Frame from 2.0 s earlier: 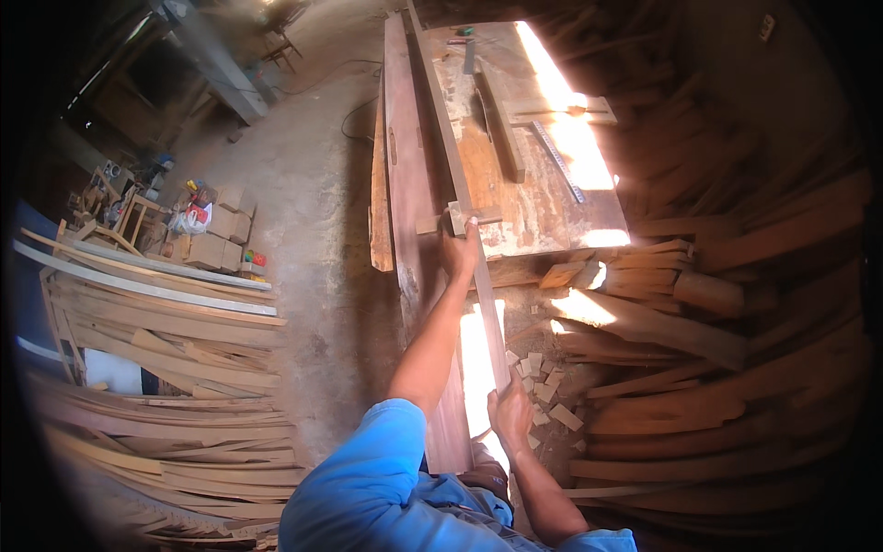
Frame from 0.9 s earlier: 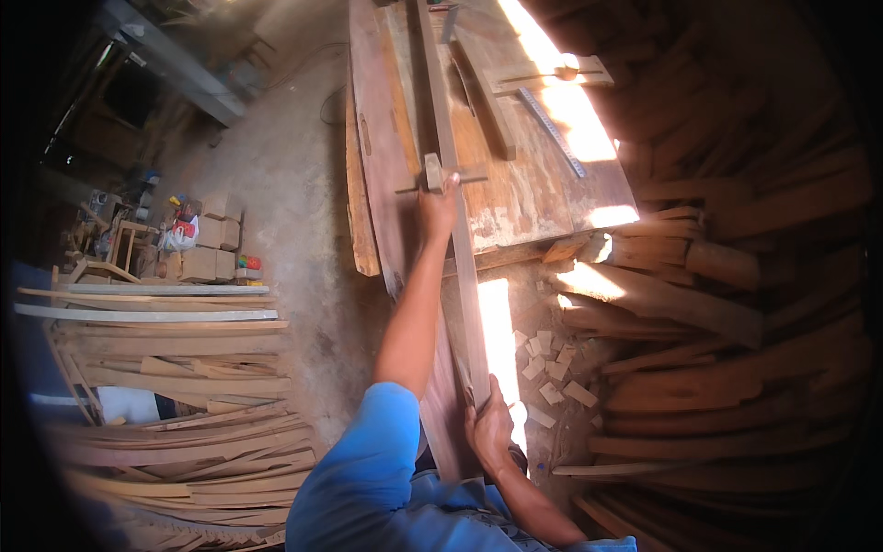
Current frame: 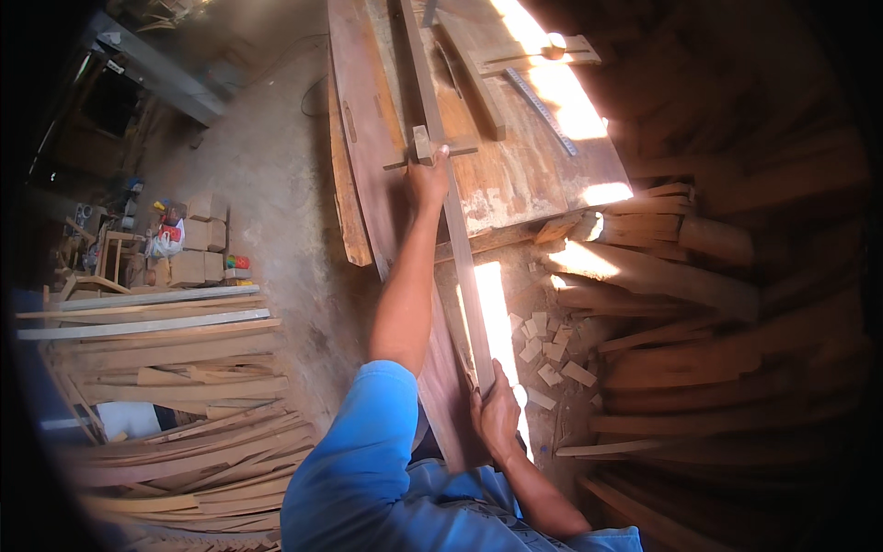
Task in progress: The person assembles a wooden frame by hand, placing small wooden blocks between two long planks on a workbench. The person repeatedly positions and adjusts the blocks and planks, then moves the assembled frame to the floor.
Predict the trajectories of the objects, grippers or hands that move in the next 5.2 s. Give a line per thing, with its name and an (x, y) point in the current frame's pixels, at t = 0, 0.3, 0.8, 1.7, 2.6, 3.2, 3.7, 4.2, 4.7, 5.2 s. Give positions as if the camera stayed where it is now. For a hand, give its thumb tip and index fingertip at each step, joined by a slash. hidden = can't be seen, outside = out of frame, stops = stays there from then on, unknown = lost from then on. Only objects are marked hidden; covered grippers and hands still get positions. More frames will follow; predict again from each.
wooden marking gauge: (424, 148) (426, 158) (450, 293) (486, 443) (476, 415) (486, 436) (479, 402) (481, 415) (478, 380) (482, 393)
long brown wooden plank: (437, 135) (442, 143) (457, 187) (457, 187) (455, 223) (460, 222) (462, 232) (460, 222) (464, 218) (463, 213)
left hand: (445, 151)/(428, 151) (451, 160)/(431, 151) (473, 299)/(454, 288) (504, 445)/(477, 426) (499, 429)/(481, 416) (506, 427)/(493, 414) (502, 416)/(482, 399) (497, 408)/(477, 393) (499, 394)/(485, 381) (497, 382)/(478, 368)
right hand: (479, 391)/(501, 361) (477, 393)/(499, 362) (527, 415)/(526, 391) (509, 431)/(504, 406) (504, 408)/(494, 394) (511, 399)/(500, 384) (510, 404)/(498, 391) (512, 399)/(503, 387) stops

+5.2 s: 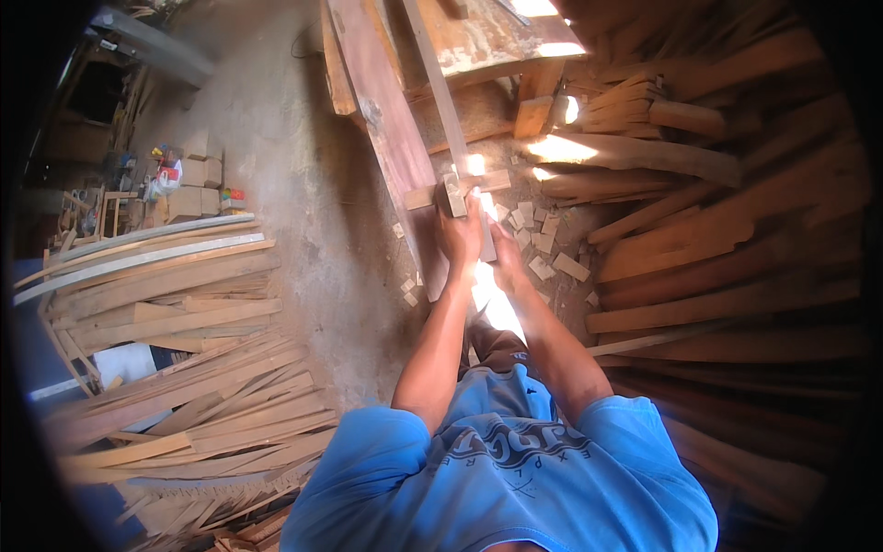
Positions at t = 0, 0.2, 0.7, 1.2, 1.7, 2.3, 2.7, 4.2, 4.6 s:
wooden marking gauge: (455, 193) (446, 156) (454, 179) (445, 137) (468, 258) (342, 343) (364, 295) (376, 265) (378, 288)
long brown wooden plank: (440, 90) (439, 87) (439, 83) (438, 79) (436, 74) (425, 49) (416, 43) (392, 54) (422, 52)
left hand: (468, 176)/(450, 169) (470, 168)/(450, 159) (469, 169)/(445, 161) (465, 144)/(445, 137) (489, 255)/(465, 240) (353, 340)/(337, 332) (377, 292)/(371, 286) (389, 267)/(380, 255) (395, 287)/(378, 272)
right hand: (492, 217)/(481, 214) (491, 219)/(481, 220) (493, 219)/(483, 216) (494, 214)/(486, 208) (491, 213)/(480, 212) (493, 195)/(468, 221) (503, 205)/(509, 214) (460, 242)/(475, 207) (510, 235)/(521, 201)

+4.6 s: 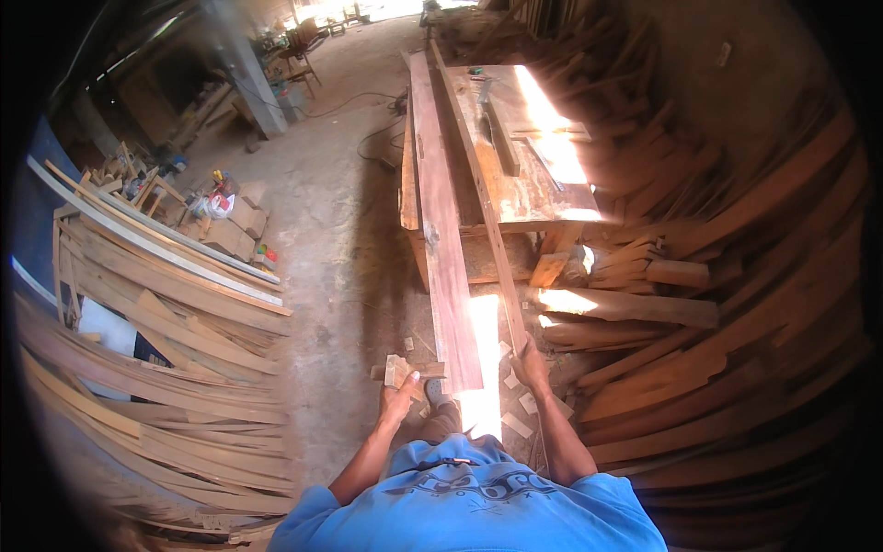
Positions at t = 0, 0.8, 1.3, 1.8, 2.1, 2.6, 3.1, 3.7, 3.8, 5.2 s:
wooden marking gauge: (402, 373) (494, 381) (518, 385) (569, 358) (542, 361) (544, 369) (544, 368) (534, 352) (538, 364) (558, 416)
long brown wooden plank: (484, 200) (494, 224) (494, 224) (494, 224) (496, 237) stops
left hand: (417, 375)/(404, 361) (494, 405)/(501, 380) (515, 407)/(504, 390) (493, 292)/(490, 300) (501, 270)/(482, 276) (506, 234)/(480, 221) stops
right hand: (516, 357)/(529, 332) (510, 401)/(508, 346) (519, 396)/(507, 386) (568, 357)/(564, 355) (531, 371)/(545, 349) (534, 384)/(546, 363) (530, 368)/(541, 348) (521, 357)/(534, 336) (522, 358)/(536, 335) (547, 423)/(554, 411)

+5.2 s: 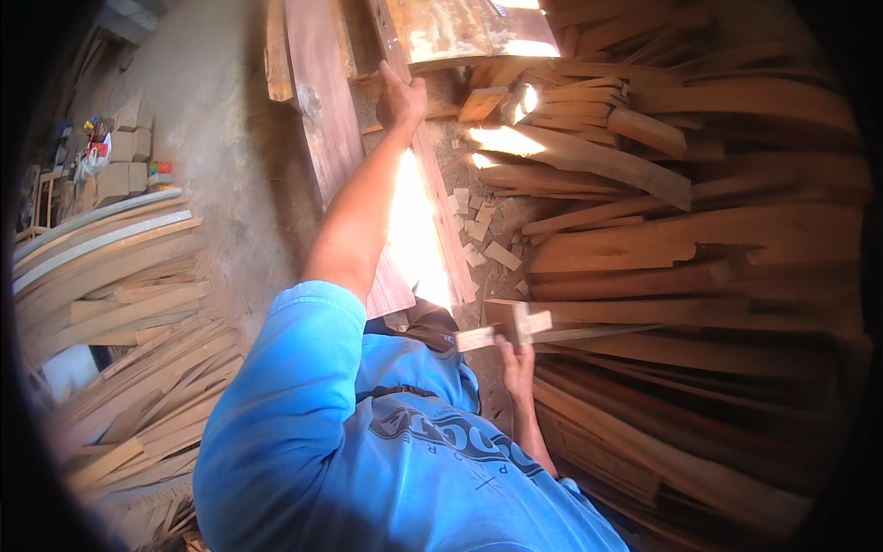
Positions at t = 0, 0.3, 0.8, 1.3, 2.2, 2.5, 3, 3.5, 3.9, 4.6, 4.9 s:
wooden marking gauge: (510, 326) (572, 304) (290, 83) (202, 14) outside outside outside outside outside outside outside
long brown wooden plank: (404, 90) (392, 74) outside outside outside outside outside outside outside outside outside
left hand: (418, 82)/(381, 66) (436, 74)/(389, 61) (227, 261)/(226, 270) (201, 145)/(207, 153) outside outside outside outside outside stops
right hand: (498, 336)/(505, 317) (574, 324)/(575, 301) (289, 94)/(296, 81) (202, 8)/(205, 18) outside outside outside outside outside outside outside

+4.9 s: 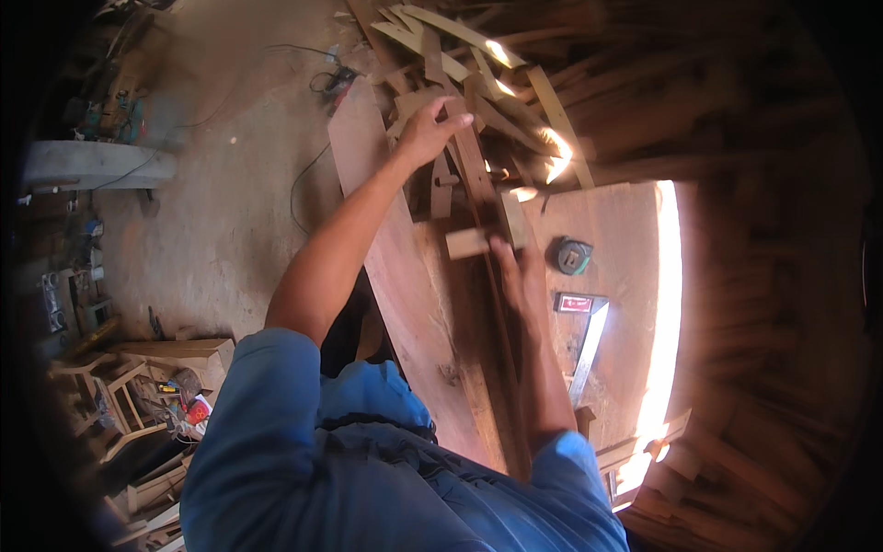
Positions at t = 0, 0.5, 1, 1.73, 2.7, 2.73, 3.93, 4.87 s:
wooden marking gauge: (508, 226) (505, 224) (515, 243) (505, 229) (291, 353) (281, 352) (175, 410) hidden
long brown wooden plank: (509, 331) (510, 329) (509, 326) (512, 333) (402, 522) stops
left hand: (468, 117)/(453, 99) (470, 121)/(455, 105) (472, 123)/(452, 103) (468, 117)/(453, 100) (264, 353)/(297, 355) (261, 363)/(290, 364) (254, 464)/(262, 460) (232, 444)/(238, 444)
right hand: (497, 249)/(513, 213) (496, 239)/(515, 204) (496, 242)/(514, 211) (493, 245)/(514, 209) (290, 368)/(300, 360) (281, 368)/(292, 361) (176, 415)/(173, 407) (275, 466)/(276, 465)

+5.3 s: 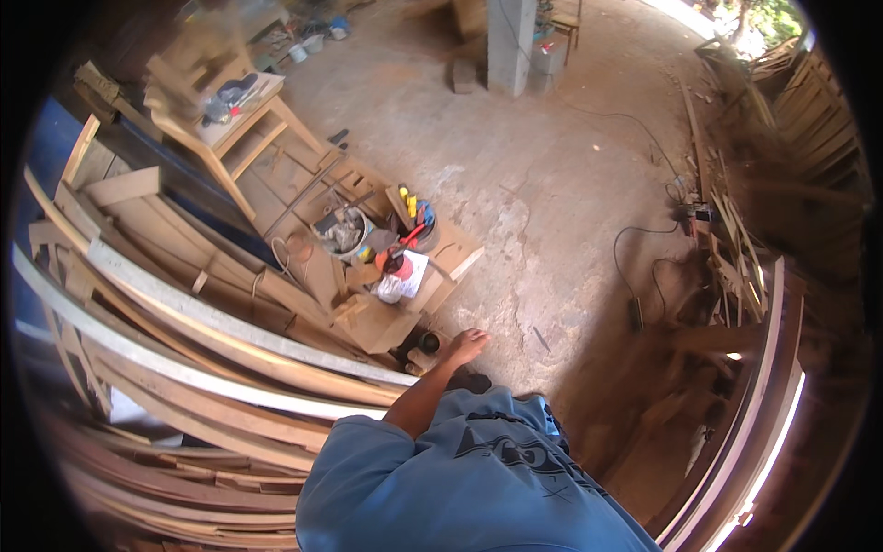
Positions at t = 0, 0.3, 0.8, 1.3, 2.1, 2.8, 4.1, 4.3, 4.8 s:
left hand: (479, 345)/(483, 338) (483, 384)/(472, 388) (525, 373)/(514, 371) (513, 357)/(504, 353) (508, 346)/(500, 344) (517, 343)/(511, 338) (566, 489)/(563, 478) (567, 471)/(561, 459) (630, 509)/(625, 502)
right hand: (548, 472)/(541, 465) (570, 492)/(560, 483) (565, 509)/(554, 499) (511, 511)/(503, 498) (496, 485)/(488, 479) (484, 482)/(480, 475) outside outside outside

